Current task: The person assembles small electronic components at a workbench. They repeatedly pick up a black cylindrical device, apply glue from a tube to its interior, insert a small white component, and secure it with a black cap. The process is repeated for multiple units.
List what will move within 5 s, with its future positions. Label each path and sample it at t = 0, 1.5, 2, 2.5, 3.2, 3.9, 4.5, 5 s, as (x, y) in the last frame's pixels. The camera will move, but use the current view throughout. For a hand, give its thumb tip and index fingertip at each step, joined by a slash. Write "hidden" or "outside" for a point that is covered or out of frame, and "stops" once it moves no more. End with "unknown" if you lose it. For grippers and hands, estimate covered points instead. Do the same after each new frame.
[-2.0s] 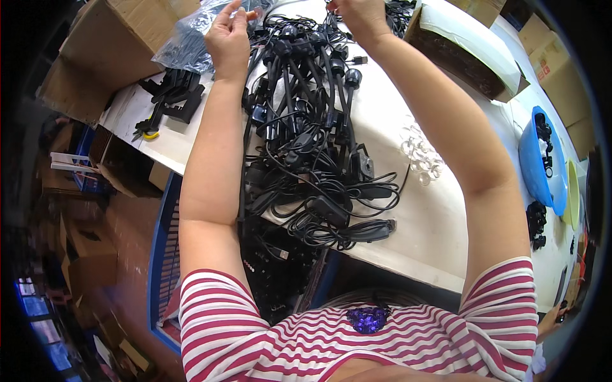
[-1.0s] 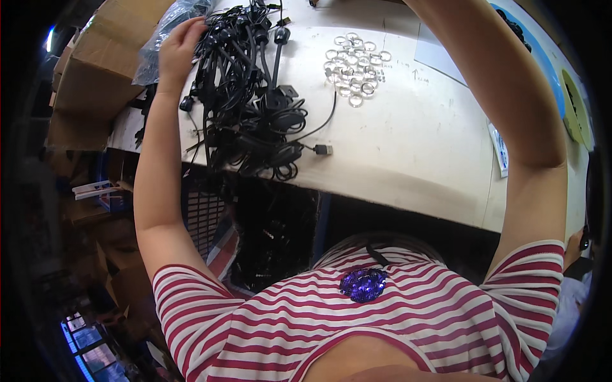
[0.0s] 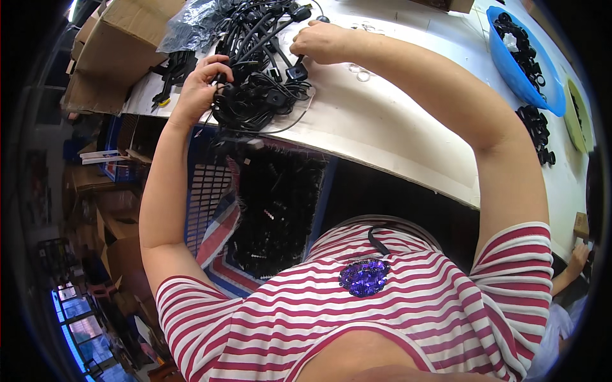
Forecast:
bundle of black gooseneck lamps with cables: (256, 67) (242, 55) (254, 71) stops
black gooseneck lamp with cylindrical head: hidden outside (246, 14) (399, 81) (391, 161) (333, 136) (375, 212) (440, 220)
left hand: (234, 90)/(230, 80) (212, 79)/(210, 63) (267, 127)/(283, 108) (336, 214)/(361, 215) (410, 193)/(411, 167) (317, 264)/(375, 164) (359, 227)/(388, 167) (436, 229)/(443, 215)
right hand: (312, 52)/(304, 54) outside unknown

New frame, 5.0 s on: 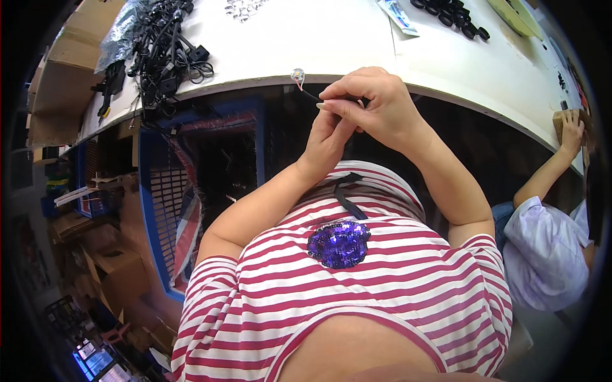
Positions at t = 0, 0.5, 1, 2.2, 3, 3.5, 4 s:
black gooseneck lamp with cylindrical head: (349, 102) (366, 101) (365, 99) (366, 106) (371, 97) (341, 96) (350, 102)
left hand: (352, 116)/(358, 103) (310, 83)/(320, 85) (324, 98)/(330, 93) (329, 114)/(332, 114) (340, 113)/(347, 114) (314, 106)/(320, 104) (321, 97)/(328, 97)
right hand: (334, 104)/(330, 95) (353, 102)/(350, 100) (351, 102)/(353, 104) (352, 110)/(355, 114) (385, 95)/(377, 89) (340, 102)/(331, 94) (348, 105)/(337, 98)

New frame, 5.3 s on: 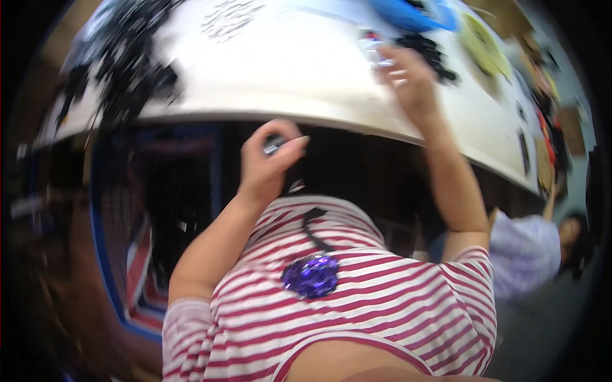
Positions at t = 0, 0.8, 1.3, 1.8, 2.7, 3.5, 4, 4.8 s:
black gooseneck lamp with cylindrical head: (274, 145) (263, 133) (247, 131) (277, 123) (244, 117) (246, 119) (247, 117) (234, 131)
white glue tube: (377, 52) (311, 84) (323, 85) (332, 86) (288, 119) (290, 129) (291, 130) (342, 117)
left hand: (306, 145)/(298, 142) (297, 134)/(294, 124) (284, 131)/(284, 120) (311, 124)/(307, 110) (280, 114)/(279, 101) (283, 121)/(283, 110) (285, 119)/(282, 111) (263, 130)/(249, 138)
right hand: (382, 79)/(383, 59) (318, 93)/(314, 87) (297, 119)/(291, 111) (323, 79)/(317, 88) (282, 102)/(296, 112) (283, 108)/(297, 120) (284, 104)/(297, 118) (312, 85)/(333, 123)

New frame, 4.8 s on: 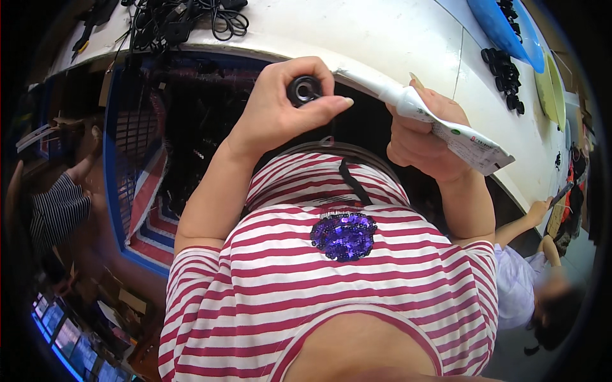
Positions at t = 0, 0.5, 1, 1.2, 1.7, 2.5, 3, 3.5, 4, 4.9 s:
black gooseneck lamp with cylindrical head: (304, 91) (304, 91) (305, 89) (305, 86) (302, 65) (326, 53) (294, 62) (295, 43) (301, 52) (311, 58)
white glue tube: (440, 126) (412, 131) (391, 128) (392, 125) (429, 126) (436, 18) stops
left hand: (340, 99)/(320, 102) (326, 107)/(325, 95) (337, 105)/(329, 93) (338, 102)/(330, 89) (340, 80)/(330, 60) (353, 84)/(349, 29) (333, 83)/(328, 15) (315, 79)/(321, 16) (318, 73)/(313, 23) (316, 79)/(328, 61)
right hand: (415, 75)/(425, 124) (368, 85)/(364, 121) (344, 97)/(346, 123) (347, 89)/(344, 115) (409, 75)/(396, 102) (339, 147)/(337, 135) (295, 125)/(294, 128) (311, 151)/(304, 140) outside (353, 41)/(339, 20)

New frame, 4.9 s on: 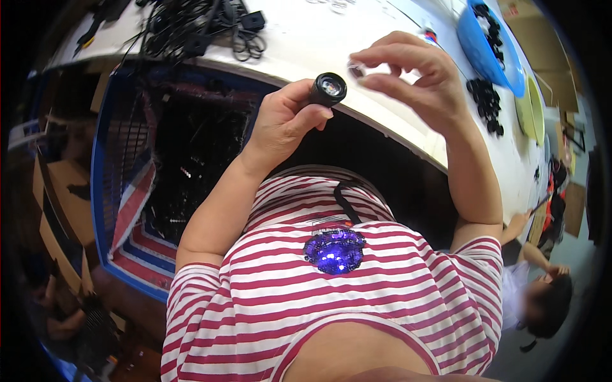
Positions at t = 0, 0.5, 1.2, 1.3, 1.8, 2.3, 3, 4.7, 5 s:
black gooseneck lamp with cylindrical head: (328, 90) (381, 119) (403, 125) (402, 124) (387, 123) (381, 131) (380, 129) (379, 127) (389, 135)
small clear lens: (357, 70) (403, 120) (405, 123) (405, 122) hidden hidden hidden hidden hidden
black ring cap: hidden hidden (482, 109) (474, 105) (410, 122) (404, 133) (400, 127) (399, 124) (402, 131)
left hand: (334, 110)/(340, 93) (394, 138)/(382, 128) (411, 142)/(405, 126) (407, 140)/(403, 125) (386, 143)/(388, 128) (383, 150)/(383, 132) (381, 150)/(381, 133) (376, 145)/(388, 125) (388, 153)/(395, 133)
right hand: (367, 78)/(358, 58) (416, 134)/(410, 110) (479, 112)/(480, 109) (473, 117)/(476, 112) (409, 139)/(416, 104) (406, 145)/(401, 113) (401, 144)/(398, 110) (401, 142)/(400, 108) (405, 147)/(401, 113)

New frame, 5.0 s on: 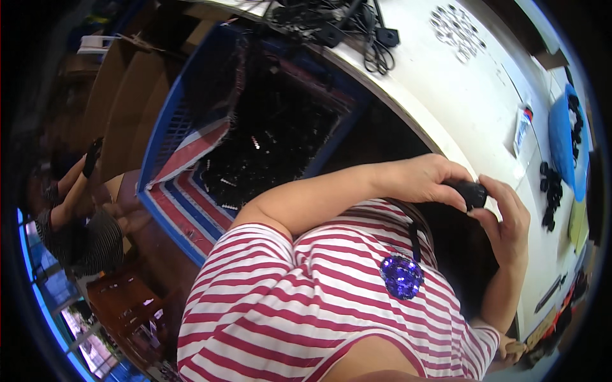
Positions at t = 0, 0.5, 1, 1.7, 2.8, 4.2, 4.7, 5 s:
black gooseneck lamp with cylindrical head: (465, 193) (460, 191) (462, 191) (463, 199) (487, 221) hidden (548, 263) (567, 261)
black ring cap: (478, 195) (477, 196) (474, 195) (475, 202) (499, 224) hidden hidden (570, 255)
left hand: (459, 209)/(471, 193) (457, 207)/(465, 194) (456, 211)/(459, 198) (454, 217)/(459, 200) (475, 235)/(482, 213) outside (456, 229)/(473, 245) outside
right hand: (474, 210)/(484, 178) (465, 214)/(486, 193) (468, 217)/(481, 182) (461, 225)/(481, 199) (494, 235)/(497, 221) unknown

